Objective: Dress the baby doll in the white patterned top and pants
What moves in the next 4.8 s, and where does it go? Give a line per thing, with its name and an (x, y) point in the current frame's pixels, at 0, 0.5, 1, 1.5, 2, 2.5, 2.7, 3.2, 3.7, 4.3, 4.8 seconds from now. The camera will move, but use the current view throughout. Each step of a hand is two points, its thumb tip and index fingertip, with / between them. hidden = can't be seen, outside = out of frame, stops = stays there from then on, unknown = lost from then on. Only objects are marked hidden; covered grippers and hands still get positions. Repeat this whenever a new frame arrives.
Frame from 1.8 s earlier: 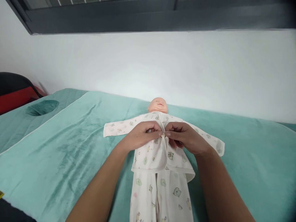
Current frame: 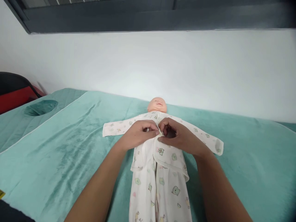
white patterned baby top: (158, 140) (159, 140) (158, 140) (158, 140) (157, 139) (159, 140) (158, 143) (160, 144) (160, 143) (161, 143) (161, 145)
left hand: (160, 132)/(158, 137) (159, 130)/(158, 135) (159, 129)/(157, 135) (158, 130)/(155, 137) (153, 127)/(150, 133) (146, 140)/(135, 145) (142, 150)/(132, 157) (133, 150)/(127, 160) (136, 169)/(135, 160) (132, 170)/(134, 168) (128, 172)/(130, 171)
right hand: (161, 138)/(163, 133) (160, 137)/(163, 132) (161, 133)/(163, 133) (160, 136)/(165, 134) (161, 158)/(169, 152) (170, 166)/(165, 161) (175, 169)/(168, 166) (180, 183)/(173, 181) (184, 159)/(187, 172) (178, 180)/(185, 183) (187, 187)/(193, 196)

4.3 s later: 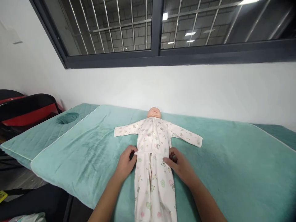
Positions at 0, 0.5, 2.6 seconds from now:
left hand: (136, 154)/(137, 153) (134, 155)/(135, 154) (116, 184)/(121, 186)
right hand: (165, 156)/(170, 160) (169, 159)/(174, 165) unknown

